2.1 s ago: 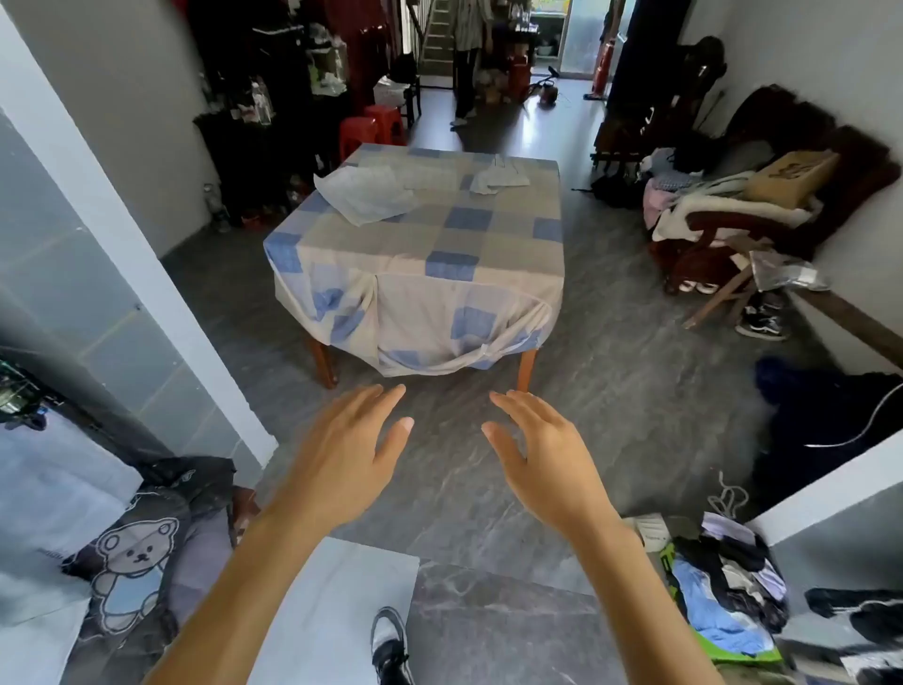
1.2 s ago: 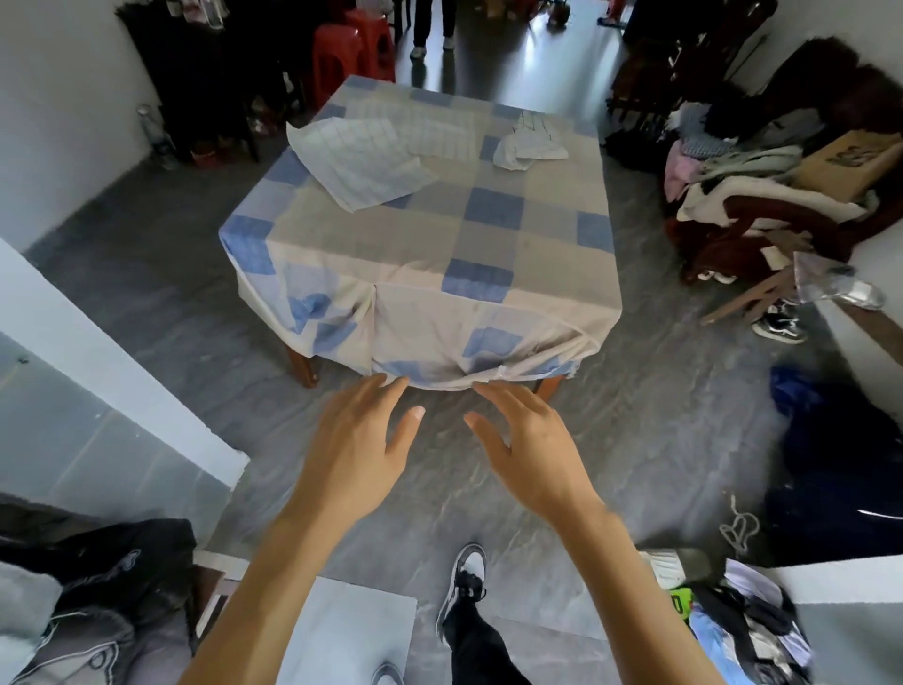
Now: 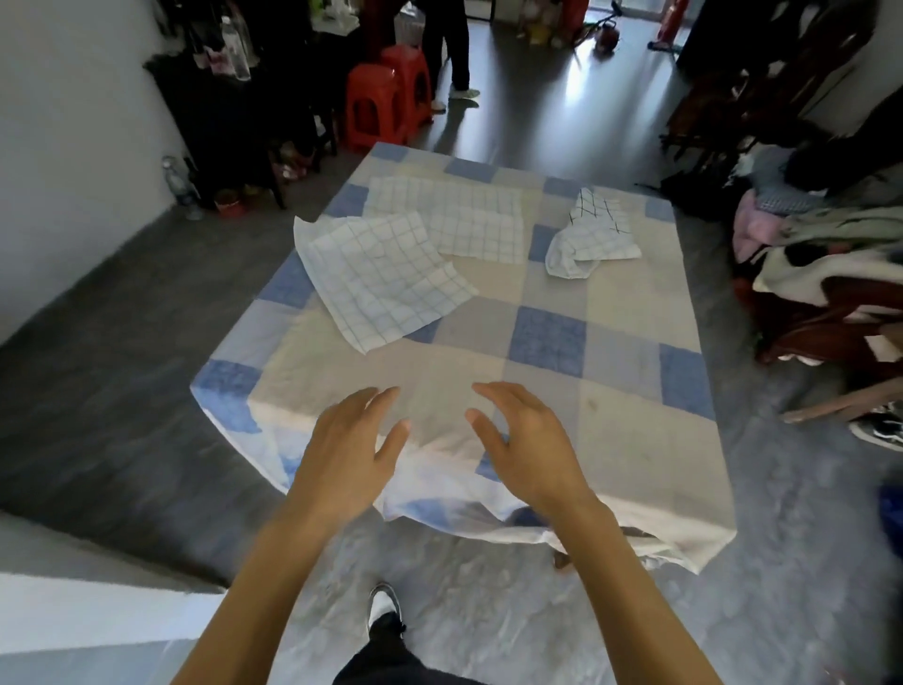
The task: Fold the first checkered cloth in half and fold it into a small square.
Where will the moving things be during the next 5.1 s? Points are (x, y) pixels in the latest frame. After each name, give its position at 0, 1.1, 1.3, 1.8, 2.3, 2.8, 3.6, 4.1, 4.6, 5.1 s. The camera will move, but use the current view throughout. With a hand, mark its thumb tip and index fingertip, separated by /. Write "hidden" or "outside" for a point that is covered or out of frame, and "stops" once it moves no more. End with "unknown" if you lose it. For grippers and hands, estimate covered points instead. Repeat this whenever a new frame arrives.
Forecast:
white checkered cloth: (380, 277) (380, 277) (380, 277) (380, 277) (371, 269) (363, 246) (442, 249) (496, 199) (497, 230) (494, 286)
left hand: (405, 425)/(392, 398) (389, 314)/(381, 308) (388, 347)/(373, 332) (364, 338)/(369, 349) (346, 286)/(347, 280) (330, 214)/(335, 219) (401, 185)/(400, 186) (447, 119)/(442, 121) (402, 212)/(398, 213) (398, 280)/(391, 285)
right hand: (473, 410)/(475, 385) (418, 309)/(417, 306) (417, 315)/(417, 313) (395, 317)/(397, 314) (397, 310)/(397, 299) (408, 291)/(408, 289) (551, 238)/(555, 242) (621, 192)/(625, 190) (574, 262)/(580, 269) (583, 331)/(586, 333)

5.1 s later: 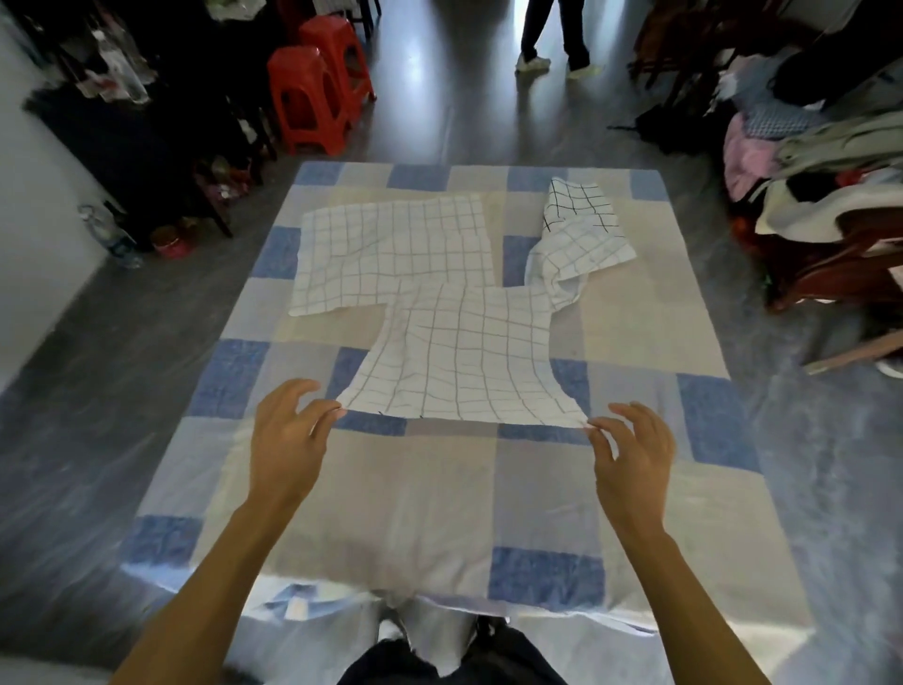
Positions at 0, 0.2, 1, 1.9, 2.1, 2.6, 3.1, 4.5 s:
white checkered cloth: (466, 356) (471, 370) (450, 446) (466, 414) stops
left hand: (333, 411)/(329, 411) (337, 432)/(333, 429) (301, 472)/(302, 460) (391, 340)/(389, 333) (408, 365)/(405, 349) (426, 417)/(407, 392) (435, 439)/(414, 400) (437, 455)/(419, 417)
right hand: (588, 426)/(592, 424) (605, 454)/(606, 447) (591, 517)/(595, 515) (571, 372)/(575, 374) (555, 370)/(563, 366) (490, 426)/(508, 404) (494, 448)/(517, 418) (499, 472)/(518, 439)

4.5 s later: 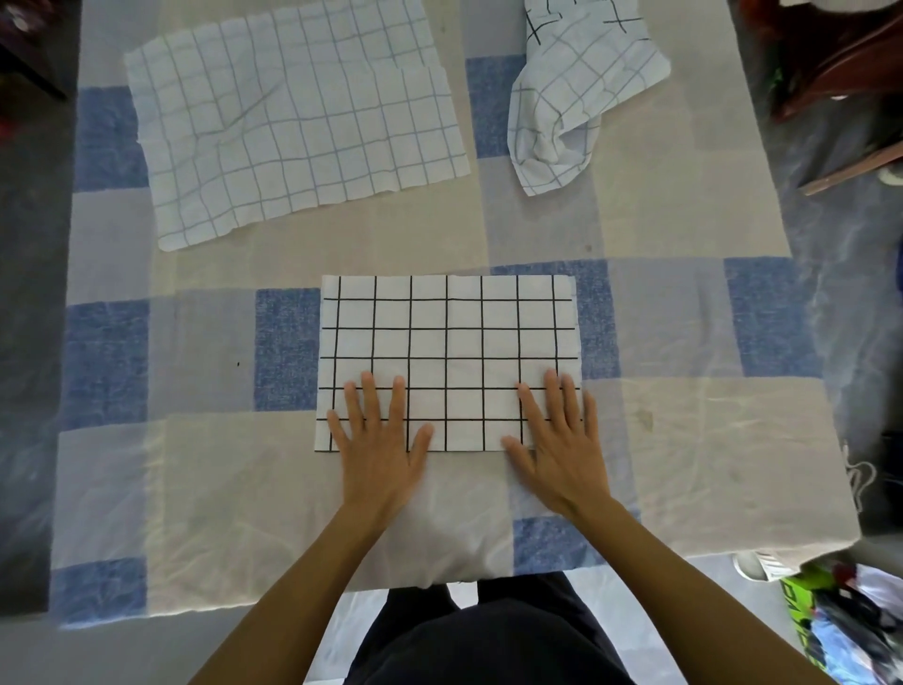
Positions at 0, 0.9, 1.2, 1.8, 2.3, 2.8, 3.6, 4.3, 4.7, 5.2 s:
white checkered cloth: (447, 363) (447, 363) (447, 363) (447, 363) (447, 363) (456, 366) (481, 384) (491, 381) (456, 404) (480, 379)
left hand: (426, 425)/(393, 378) (422, 440)/(396, 391) (378, 449)/(344, 406) (447, 457)/(442, 444) (443, 445)/(439, 448) (456, 441)/(451, 443) (462, 404)/(466, 362) (485, 364)/(486, 359) (460, 372)/(464, 356) (422, 385)/(428, 379)
right hand: (508, 433)/(526, 383) (438, 466)/(453, 410) (490, 481)/(505, 430) (488, 480)/(496, 438) (490, 480)/(496, 441) (477, 451)/(474, 423) (533, 400)/(495, 378) (552, 387)/(539, 353) (522, 369)/(526, 362) (564, 352)/(556, 349)

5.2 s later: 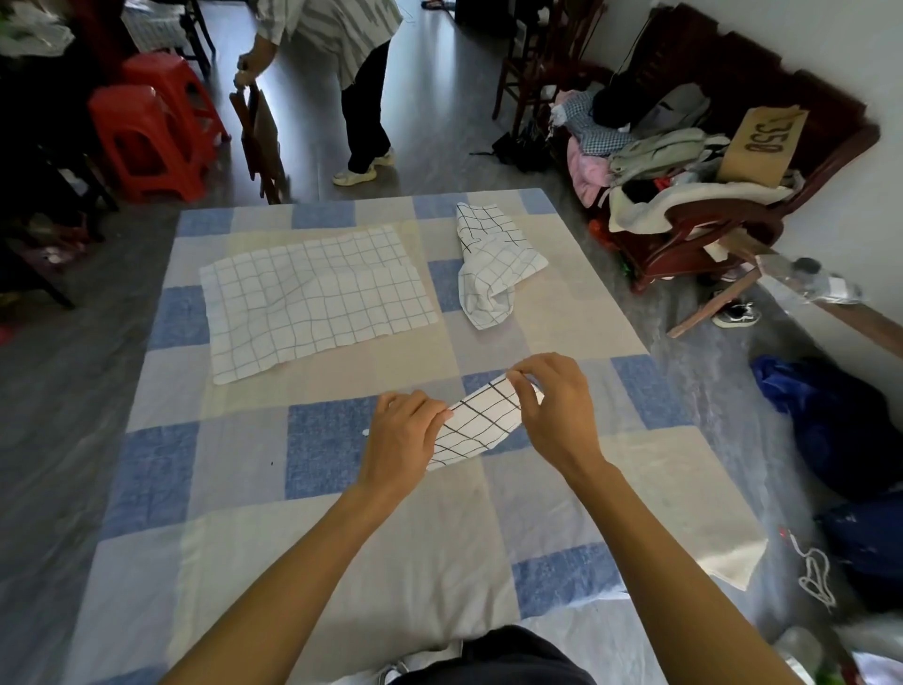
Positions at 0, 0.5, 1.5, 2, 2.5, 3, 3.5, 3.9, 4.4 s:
white checkered cloth: (468, 428) (454, 448) (429, 449) (416, 455) (432, 448) (440, 460) (451, 467) (446, 452) (453, 432)
left hand: (441, 405)/(441, 410) (443, 411)/(438, 406) (405, 433)/(398, 428) (374, 411)/(379, 418) (409, 418)/(401, 399) (412, 425)/(417, 421) (438, 424)/(442, 425) (418, 424)/(413, 428) (403, 396)/(405, 401)
right hand: (516, 371)/(512, 373) (466, 412)/(463, 408) (440, 425)/(439, 425) (447, 420)/(456, 430) (460, 420)/(463, 423) (486, 422)/(497, 426) (457, 427)/(460, 425) (503, 425)/(499, 422) (504, 410)/(504, 410)

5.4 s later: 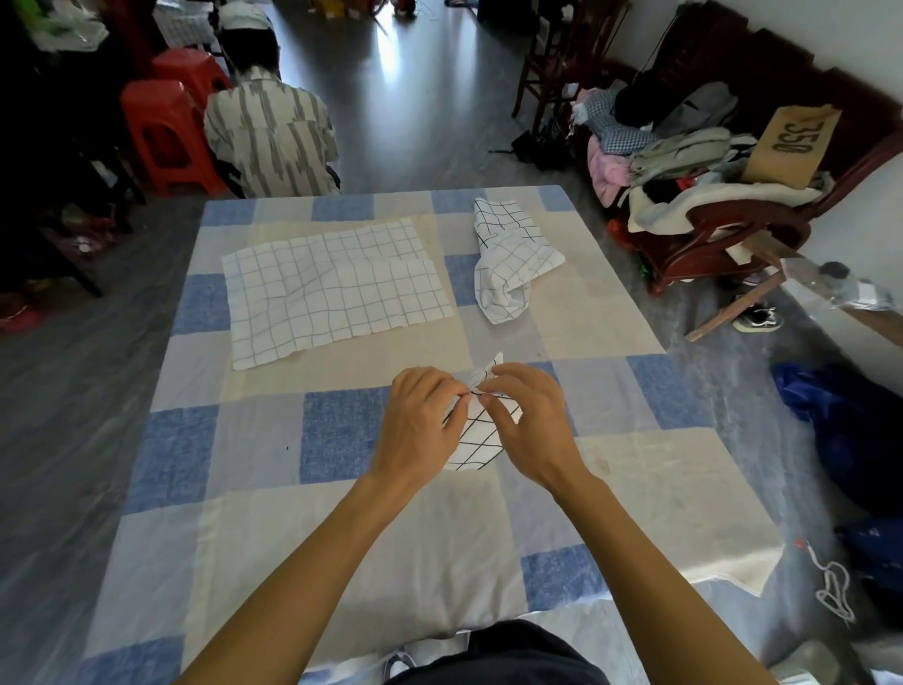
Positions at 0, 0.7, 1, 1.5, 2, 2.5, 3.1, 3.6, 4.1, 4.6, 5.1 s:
white checkered cloth: (476, 429) (475, 403) (468, 404) (466, 411) (468, 406) (476, 391) (463, 380) (464, 388) (467, 400) (465, 378) (447, 396)
left hand: (470, 396)/(461, 390) (440, 388)/(438, 388) (439, 381)/(440, 385) (412, 379)/(411, 388) (421, 375)/(413, 356) (451, 381)/(436, 373) (434, 370)/(438, 365) (452, 372)/(446, 373) (443, 381)/(436, 386) (425, 358)/(424, 357) (441, 361)/(438, 354)
right hand: (484, 395)/(478, 386) (512, 364)/(505, 364) (490, 378)/(488, 362) (513, 378)/(507, 377) (489, 370)/(488, 374) (511, 362)/(503, 364) (509, 359)/(498, 354) (464, 356)/(471, 352) (478, 362)/(493, 316) (495, 351)/(493, 349) (451, 355)/(451, 348)

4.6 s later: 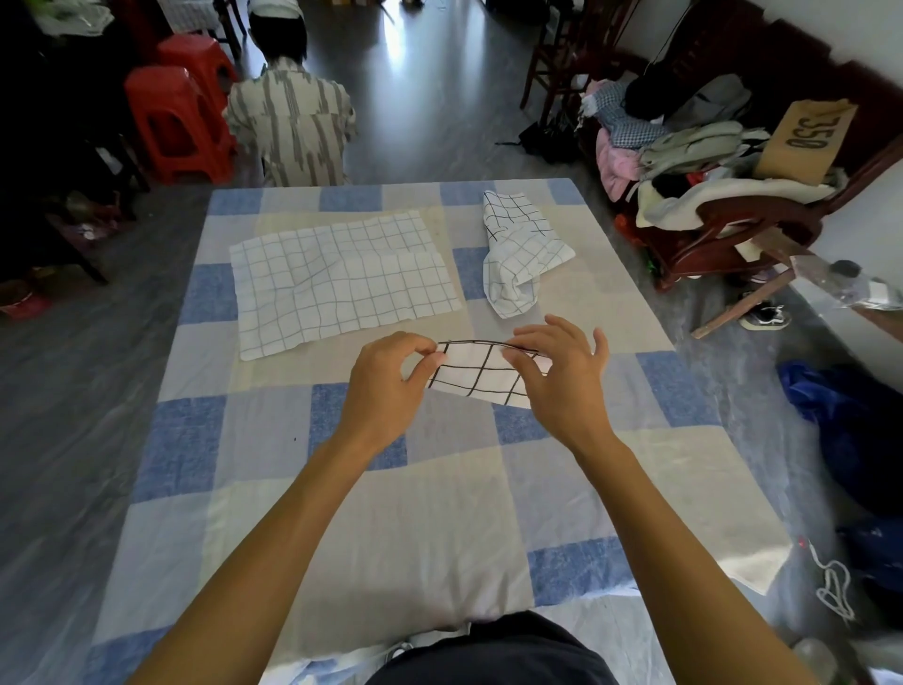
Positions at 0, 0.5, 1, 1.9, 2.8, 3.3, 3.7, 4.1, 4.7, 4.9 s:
white checkered cloth: (478, 373) (461, 391) (465, 378) (485, 386) (501, 385) (489, 400) (487, 407) (476, 410) (480, 414) (487, 411)
left hand: (438, 352)/(437, 351) (455, 356)/(452, 348) (448, 352)/(452, 342) (462, 351)/(466, 340) (461, 354)/(460, 342) (470, 364)/(465, 358) (457, 351)/(458, 347) (469, 358)/(468, 351) (468, 366)/(465, 363) (469, 376)/(465, 373)
right hand: (509, 346)/(507, 344) (466, 350)/(465, 343) (486, 341)/(482, 334) (503, 339)/(501, 333) (530, 336)/(523, 331) (499, 356)/(495, 339) (503, 342)/(495, 341) (466, 355)/(470, 345) (489, 336)/(490, 340) (505, 332)/(504, 335)

